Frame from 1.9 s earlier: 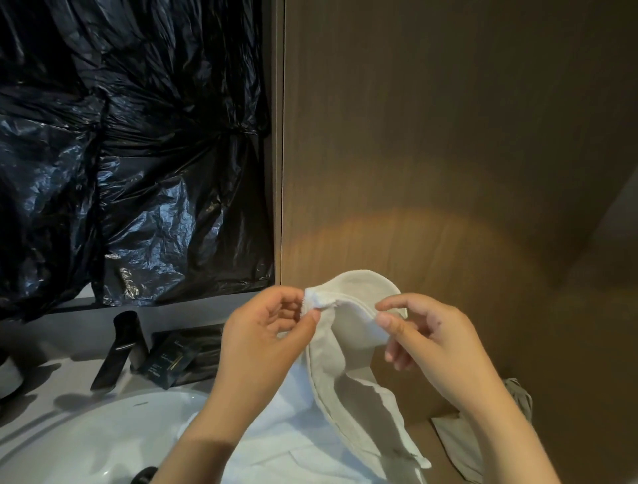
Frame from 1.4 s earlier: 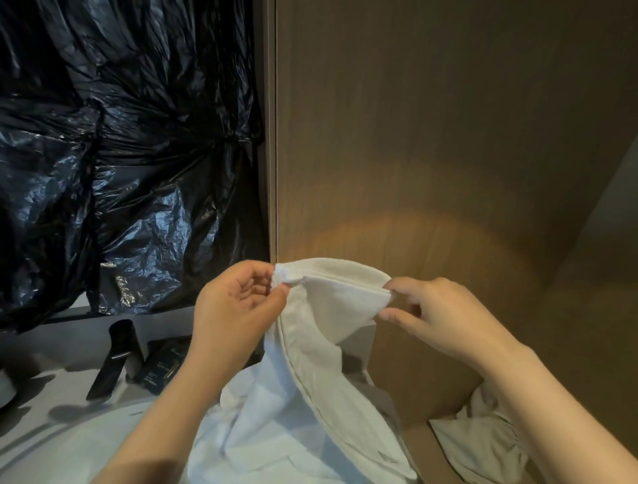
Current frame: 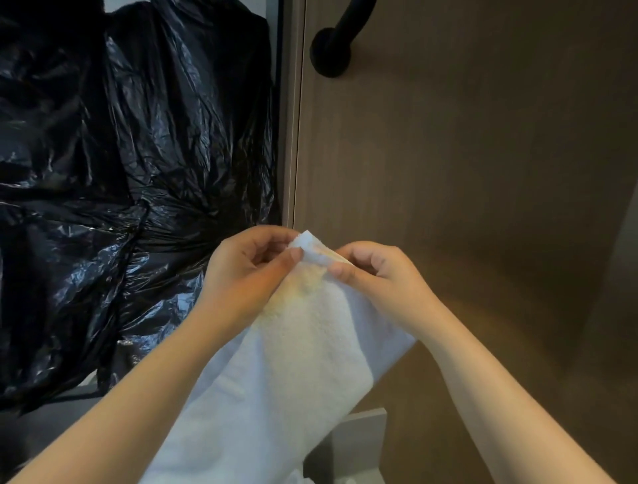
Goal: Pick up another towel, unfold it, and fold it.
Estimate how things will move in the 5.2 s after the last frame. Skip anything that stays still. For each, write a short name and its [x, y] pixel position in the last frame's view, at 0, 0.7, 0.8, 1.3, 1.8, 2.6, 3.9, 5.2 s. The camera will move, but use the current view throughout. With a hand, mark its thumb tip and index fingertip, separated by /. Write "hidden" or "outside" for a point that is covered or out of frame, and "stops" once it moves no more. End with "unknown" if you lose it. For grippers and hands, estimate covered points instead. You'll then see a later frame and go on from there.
white hand towel: [289, 364] [289, 411] [281, 419] outside outside outside outside outside
left hand: [296, 247]/[301, 237] [255, 349]/[251, 369] [250, 350]/[235, 378] outside outside outside outside outside
right hand: [328, 263]/[324, 273] [318, 265]/[327, 285] [331, 276]/[341, 300] outside outside outside outside outside

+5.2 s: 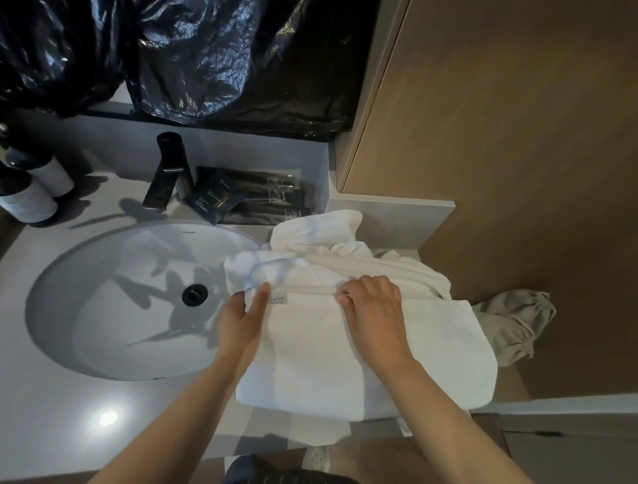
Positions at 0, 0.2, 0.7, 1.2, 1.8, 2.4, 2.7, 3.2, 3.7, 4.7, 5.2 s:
white hand towel: [354, 359] [356, 358] [370, 356] [373, 354] [369, 357] [390, 321] [395, 232] [383, 280] [366, 312] [362, 336] [363, 336]
left hand: [264, 282]/[260, 307] [262, 276]/[255, 301] [331, 308]/[329, 288] [351, 295]/[340, 281] [367, 299]/[352, 285] [362, 266]/[345, 265] [375, 172]/[353, 173] [369, 279]/[347, 282] [362, 376]/[344, 364] [410, 274]/[395, 250] [418, 276]/[398, 252]
right hand: [345, 294]/[347, 300] [350, 292]/[352, 288] [410, 313]/[402, 298] [399, 298]/[403, 300] [415, 303]/[421, 295] [476, 268]/[472, 270] [514, 178]/[509, 171] [477, 274]/[482, 271] [463, 353]/[471, 339] [454, 350]/[457, 360] [465, 357]/[448, 357]

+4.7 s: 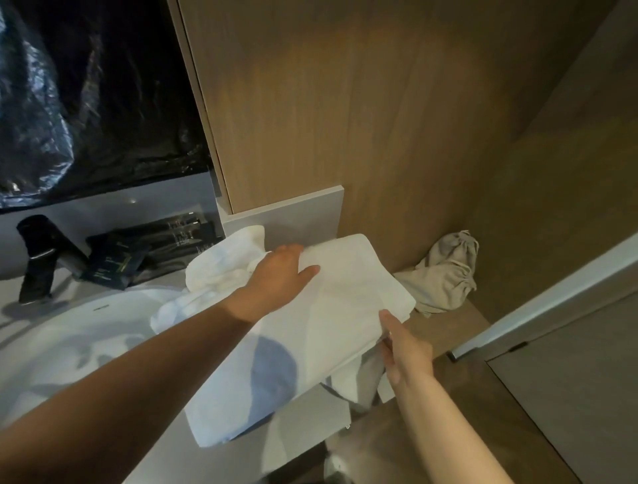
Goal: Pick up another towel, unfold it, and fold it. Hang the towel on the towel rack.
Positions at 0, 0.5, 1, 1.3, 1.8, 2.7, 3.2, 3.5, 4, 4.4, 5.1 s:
white hand towel: [294, 339] [295, 338] [286, 327] [370, 310] outside outside outside outside outside outside hidden
left hand: [316, 265]/[300, 247] [326, 264]/[306, 248] [324, 254]/[322, 262] [407, 189]/[393, 214] unknown
right hand: [377, 316]/[382, 324] [385, 319]/[374, 325] [409, 312]/[392, 305] [576, 275]/[535, 252] unknown

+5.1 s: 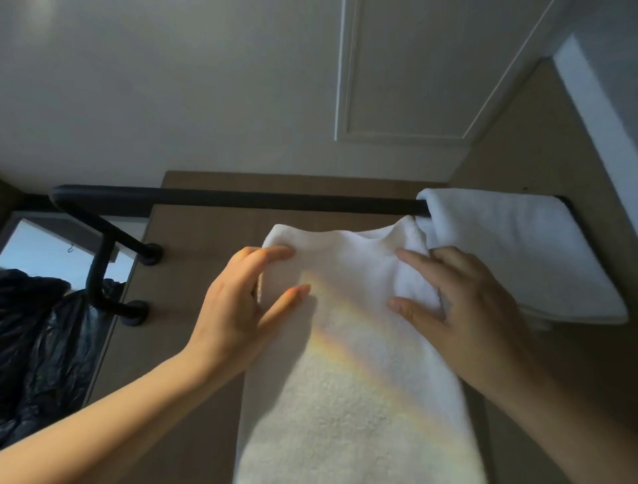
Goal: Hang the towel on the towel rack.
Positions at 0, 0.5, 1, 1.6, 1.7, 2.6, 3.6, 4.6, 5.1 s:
white hand towel: [354, 389] [364, 307] [366, 306] [364, 308] [367, 307] [368, 276] [358, 271] [354, 250] [355, 249]
left hand: [309, 289]/[292, 255] [326, 191]/[309, 161] [331, 191]/[302, 181] [321, 215]/[298, 191] [322, 214]/[304, 195] [321, 172]/[306, 164] [296, 195]/[288, 212] [301, 174]/[294, 182] [324, 244]/[299, 246]
right hand: [391, 306]/[391, 253] [387, 177]/[389, 159] [400, 180]/[405, 194] [386, 177]/[396, 187] [396, 183]/[402, 178] [416, 171]/[439, 200] [413, 201]/[415, 206] [405, 180]/[409, 196] [400, 235]/[411, 235]

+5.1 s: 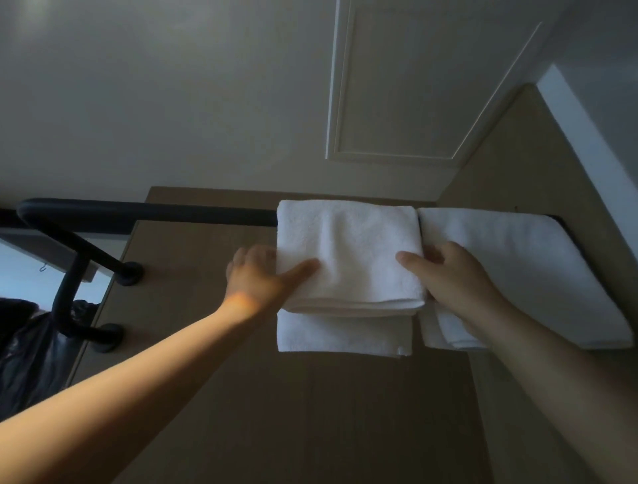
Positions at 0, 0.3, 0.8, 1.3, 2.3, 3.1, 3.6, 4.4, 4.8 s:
left hand: [316, 262]/[289, 265] [318, 283]/[317, 296] [309, 288]/[311, 300] [312, 283]/[314, 295] [313, 306]/[299, 318] [308, 261]/[292, 270] [307, 266]/[296, 273] [314, 272]/[306, 279] [315, 360]/[305, 361]
right hand: [397, 253]/[407, 254] [398, 277]/[393, 292] [396, 293]/[392, 304] [399, 307]/[402, 323] [399, 312]/[389, 313] [408, 314]/[424, 306] [343, 208]/[346, 201] [368, 244]/[383, 210] [388, 387]/[397, 332]

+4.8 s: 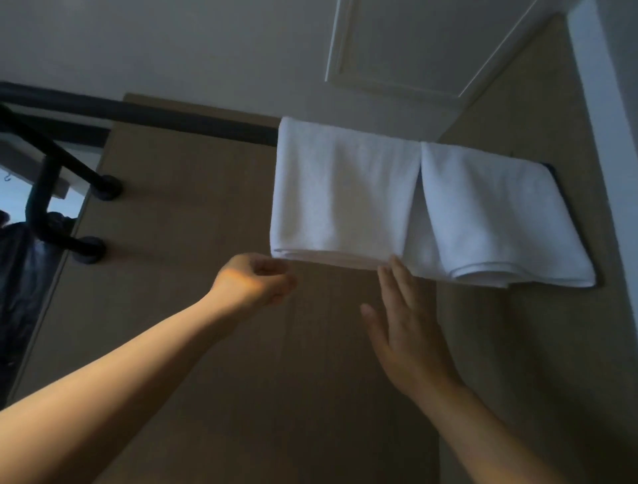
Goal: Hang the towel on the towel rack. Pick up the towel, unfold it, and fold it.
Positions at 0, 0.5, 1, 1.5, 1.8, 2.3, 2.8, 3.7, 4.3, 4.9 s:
left hand: [299, 278]/[289, 279] outside outside unknown
right hand: [365, 303]/[378, 258] outside outside outside outside outside outside outside outside outside

